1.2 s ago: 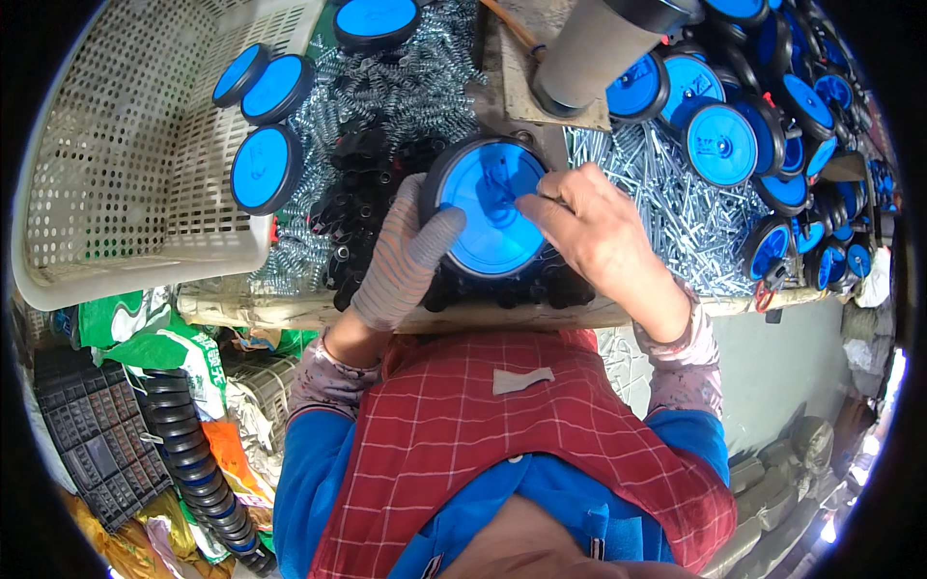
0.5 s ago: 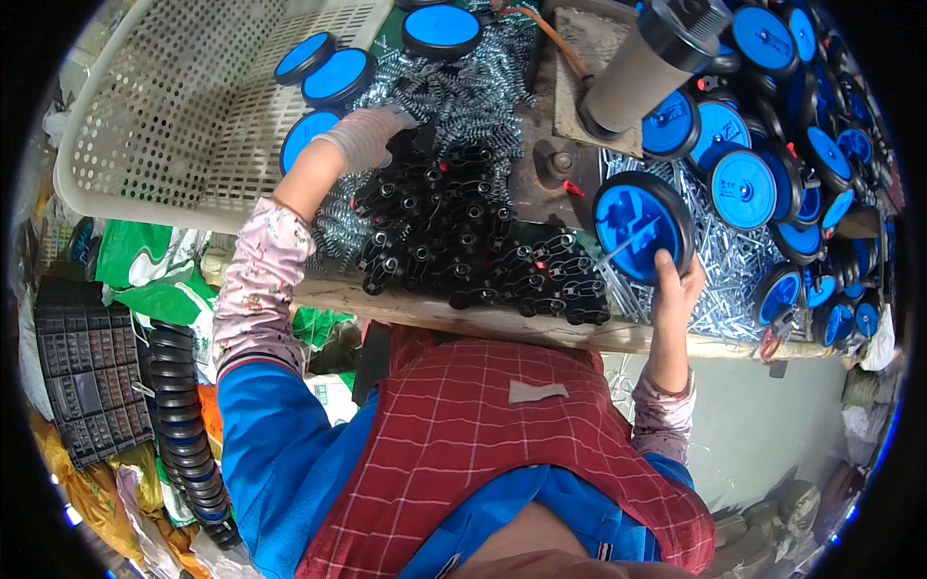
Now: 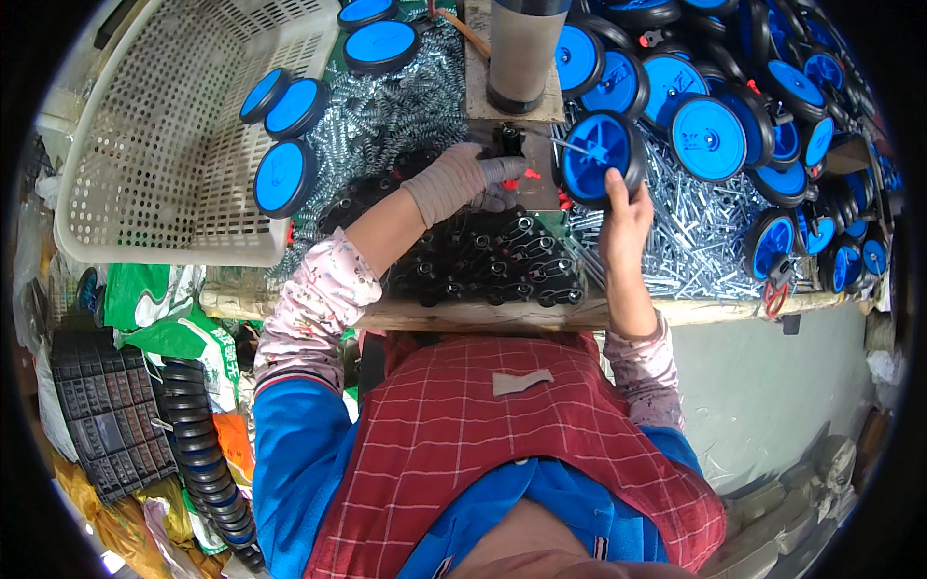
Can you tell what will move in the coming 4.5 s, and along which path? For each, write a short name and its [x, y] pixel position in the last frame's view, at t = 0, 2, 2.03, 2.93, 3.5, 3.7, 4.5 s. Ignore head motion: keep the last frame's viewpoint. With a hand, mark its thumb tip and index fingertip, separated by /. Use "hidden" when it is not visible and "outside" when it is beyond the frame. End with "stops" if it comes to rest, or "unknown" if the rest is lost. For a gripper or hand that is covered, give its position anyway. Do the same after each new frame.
blue wheel with black tire: [284, 177] [493, 216] [503, 216] [621, 170] [597, 148] [587, 152] hidden
steel axle pin: hidden [596, 174] [583, 183] [608, 159] [573, 134] [547, 141] hidden
black plastic caster bracket: hidden hidden hidden [465, 151] [504, 140] [508, 137] hidden
left hand: [529, 169]/[517, 174] [442, 204]/[449, 173] [459, 205]/[467, 176] [453, 167]/[439, 141] [524, 156]/[517, 156] [527, 153]/[517, 157] [356, 47]/[338, 51]
right hand: [611, 172]/[611, 163] [605, 157]/[605, 135] [591, 169]/[591, 141] [645, 190]/[637, 178] [614, 160]/[612, 150] [588, 164]/[589, 158] [768, 76]/[739, 58]

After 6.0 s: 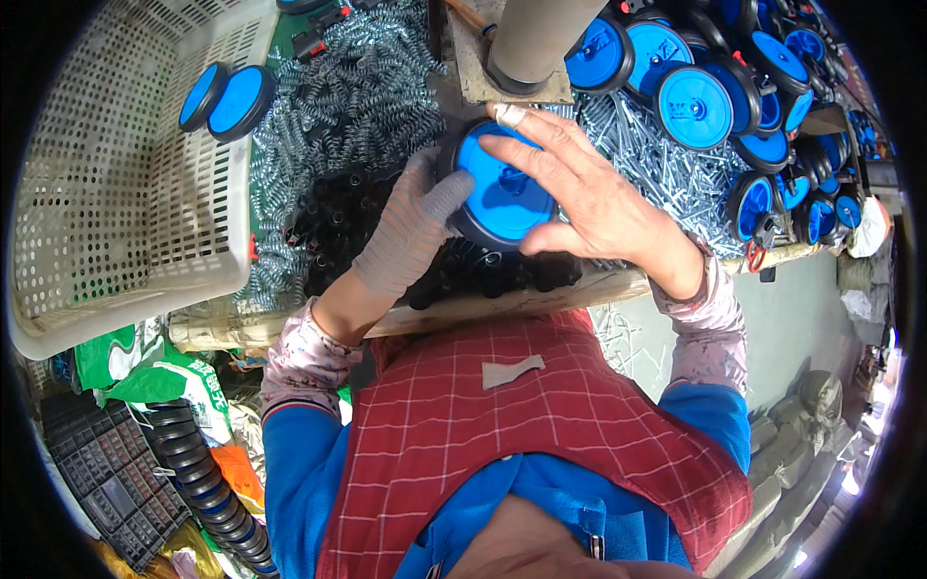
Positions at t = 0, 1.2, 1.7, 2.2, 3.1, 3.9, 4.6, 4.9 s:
blue wheel with black tire: [503, 184] [594, 140] [560, 123] [566, 137] hidden hidden hidden hidden
blue wheel with black tire: [240, 101] [240, 101] [240, 101] [248, 94] [505, 193] [630, 152] [583, 131] [540, 133]
steel axle pin: [511, 179] [569, 133] [518, 116] hidden hidden hidden hidden hidden
steel axle pin: hidden hidden hidden hidden [617, 136] [587, 172] [529, 118] hidden
black plastic caster bracket: hidden [495, 158] [485, 117] [523, 145] hidden hidden hidden hidden
black plastic caster bracket: hidden hidden hidden hidden hidden [520, 214] [489, 116] [484, 125]
left hand: [469, 181]/[468, 153] [506, 193]/[495, 156] [510, 139]/[495, 144] [240, 93]/[211, 102] [455, 184]/[463, 155] [525, 243]/[505, 200] [510, 134]/[497, 141] [481, 131]/[468, 137]
right hand: [524, 250]/[497, 147] [620, 145]/[606, 141] [553, 146]/[563, 121] [590, 118]/[598, 103] [612, 140]/[615, 123] [629, 181]/[636, 161] [571, 140]/[575, 124] [515, 154]/[554, 100]

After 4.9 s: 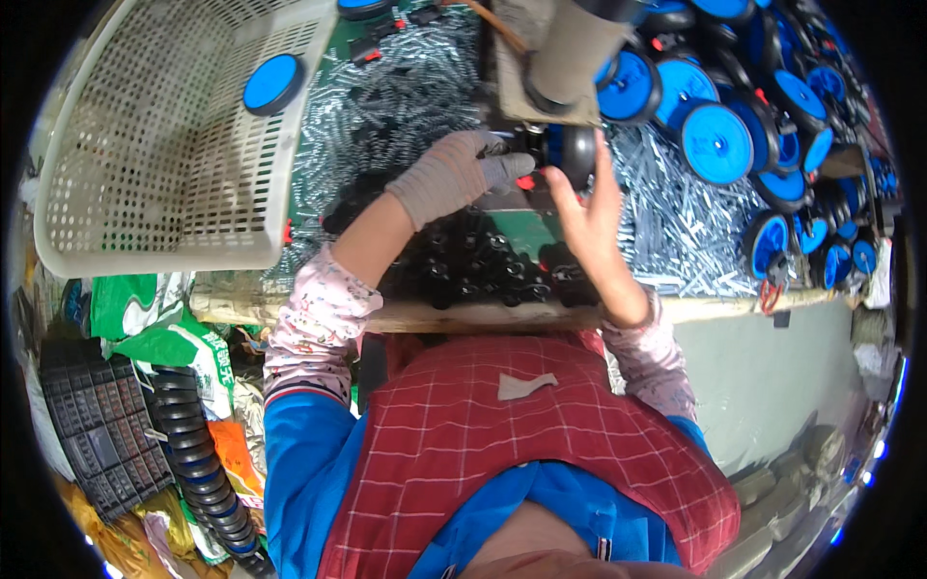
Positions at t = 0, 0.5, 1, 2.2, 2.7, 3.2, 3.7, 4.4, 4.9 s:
blue wheel with black tire: [574, 153] [703, 81] hidden hidden hidden hidden hidden hidden hidden
blue wheel with black tire: [272, 84] [275, 83] [409, 148] [587, 212] [655, 188] [608, 156] [575, 147] hidden hidden
blue wheel with black tire: [365, 4] [365, 4] [365, 4] [365, 4] [365, 4] [365, 4] [365, 4] outside [510, 221]
steel axle pin: hidden hidden hidden hidden [621, 176] [563, 143] [528, 157] hidden hidden
black plastic caster bracket: [524, 143] [728, 107] hidden hidden hidden hidden hidden hidden hidden
black plastic caster bracket: hidden hidden hidden hidden [567, 220] [528, 138] [545, 167] hidden hidden
left hand: [521, 148]/[509, 154] [273, 79]/[262, 96] [355, 126]/[369, 111] [553, 181]/[578, 183] [566, 251]/[553, 210] [545, 157]/[531, 152] [380, 28]/[373, 23] [328, 5]/[308, 6] [470, 195]/[482, 174]
right hand: [550, 173]/[590, 128] [747, 108]/[736, 96] [619, 237]/[621, 236] [586, 291]/[595, 197] [665, 196]/[655, 189] [593, 166]/[596, 152] [589, 169]/[608, 140] [663, 198]/[662, 191] [639, 202]/[646, 192]

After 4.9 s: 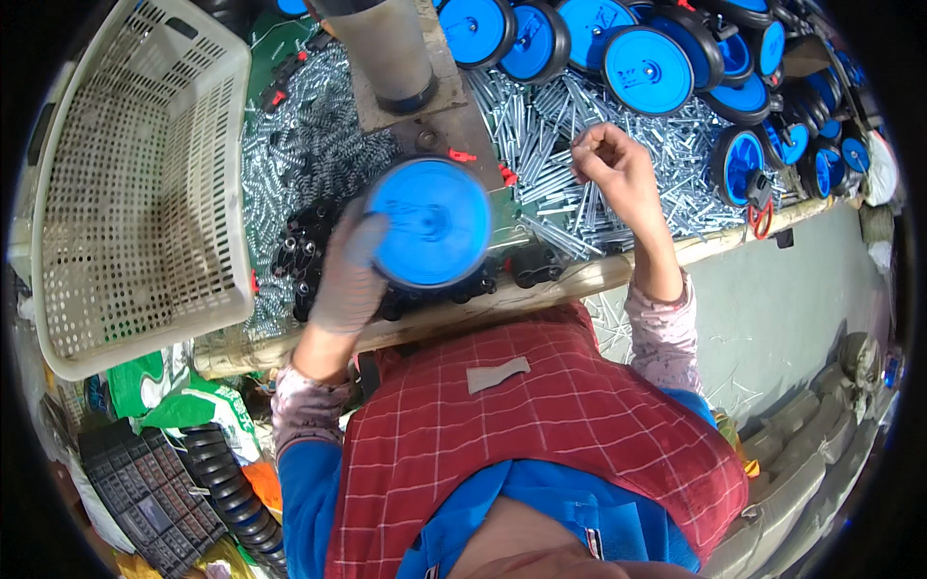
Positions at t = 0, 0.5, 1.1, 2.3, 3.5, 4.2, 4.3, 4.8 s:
blue wheel with black tire: [427, 223] [486, 199] [556, 206] [544, 121] [497, 123] [567, 112] outside hidden
steel axle pin: [582, 145] [510, 186] hidden [529, 109] [463, 123] hidden hidden hidden
black plastic caster bracket: hidden hidden hidden [538, 198] [436, 130] hidden hidden hidden
left hand: [372, 213]/[391, 184] [445, 181]/[468, 168] [514, 173]/[544, 178] [546, 240]/[526, 179] [457, 141]/[452, 150] [417, 162]/[418, 175] [368, 129]/[372, 150] [279, 53]/[271, 49]
right hand: [573, 158]/[578, 145] [512, 258]/[505, 138] [575, 257]/[573, 188] [573, 131]/[555, 129] [486, 151]/[503, 116] [599, 70]/[598, 76] [712, 19]/[691, 11] [593, 198]/[587, 195]

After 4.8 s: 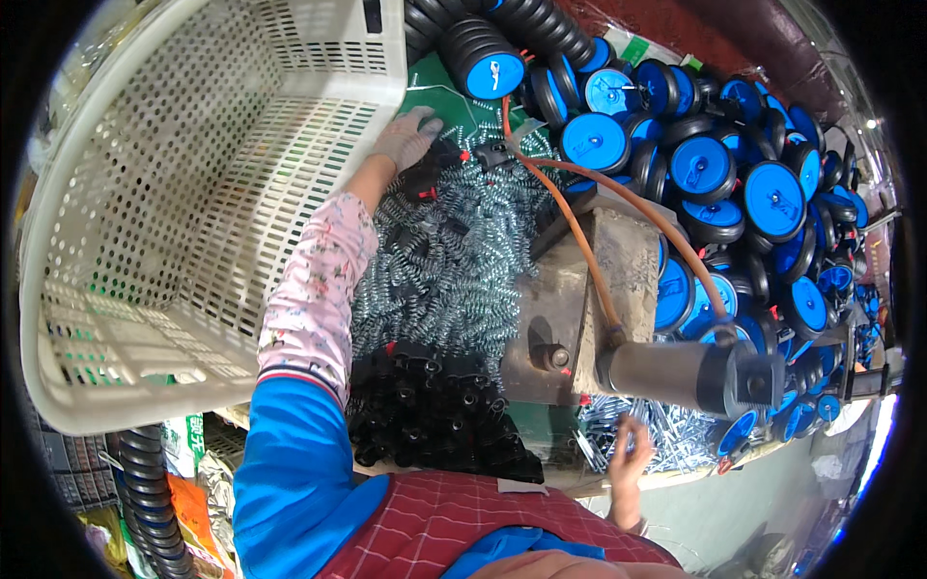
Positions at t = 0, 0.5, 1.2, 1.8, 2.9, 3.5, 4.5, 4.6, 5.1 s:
bunch of black caster brackets: hidden [497, 154] [467, 152] [437, 151] [543, 490] [556, 446] [471, 465] [451, 466] [431, 463]
left hand: [442, 125]/[432, 109] [503, 170]/[498, 137] [510, 165]/[491, 148] [456, 127]/[454, 130] [532, 504]/[563, 457] [553, 475]/[555, 416] [486, 482]/[459, 442] [466, 483]/[442, 442] [446, 482]/[422, 442]
right hand: [627, 428]/[623, 423] [592, 456]/[590, 448] [589, 450]/[590, 442] [589, 448]/[587, 441] [563, 474]/[505, 444] [549, 469]/[566, 406] [496, 489]/[503, 434] [499, 431]/[499, 403] [489, 322]/[479, 311]

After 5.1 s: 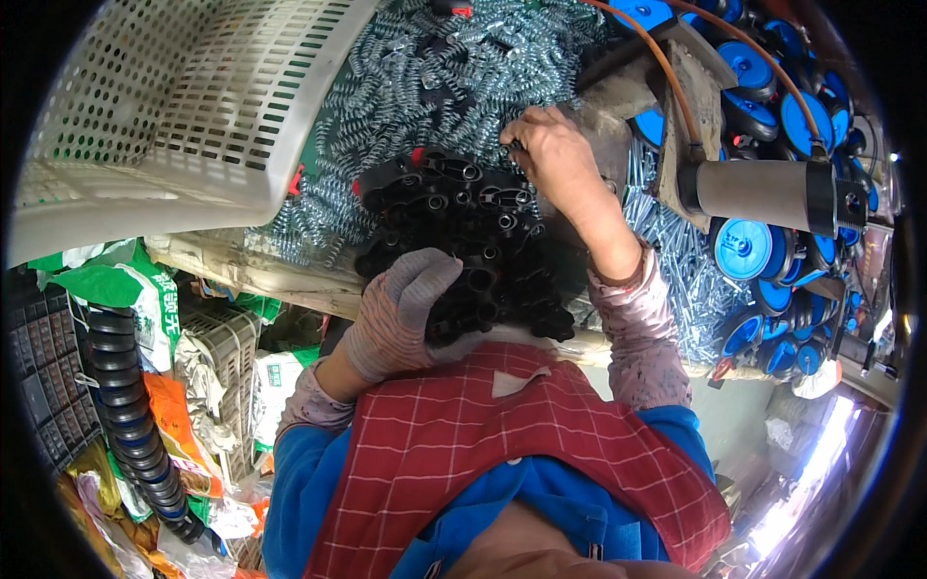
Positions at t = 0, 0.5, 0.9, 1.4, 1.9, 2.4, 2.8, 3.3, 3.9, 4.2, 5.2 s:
bunch of black caster brackets: [463, 301] [493, 274] [494, 303] [482, 271] [517, 303] [588, 283] [575, 290] hidden hidden hidden hidden
small steel coil spring: [514, 146] [551, 192] [508, 269] [488, 243] [527, 278] hidden hidden hidden hidden hidden hidden
small steel coil spring: hidden hidden hidden hidden hidden hidden hidden [533, 144] [539, 164] [553, 281] [604, 265]
left hand: [473, 330]/[463, 264] [497, 306]/[482, 234] [504, 318]/[501, 260] [493, 302]/[483, 247] [524, 321]/[517, 282] [571, 299]/[593, 250] [560, 313]/[574, 261] [481, 292]/[504, 223] [497, 220]/[514, 178] [544, 285]/[554, 252] outside
right hand: [520, 150]/[511, 136] [549, 208]/[537, 184] [535, 294]/[519, 261] [526, 152]/[534, 132] [538, 336]/[547, 297] [570, 306]/[608, 252] [602, 296]/[612, 262] [547, 183]/[541, 168] [554, 188]/[554, 170] [558, 277]/[541, 278] [600, 278]/[611, 250]

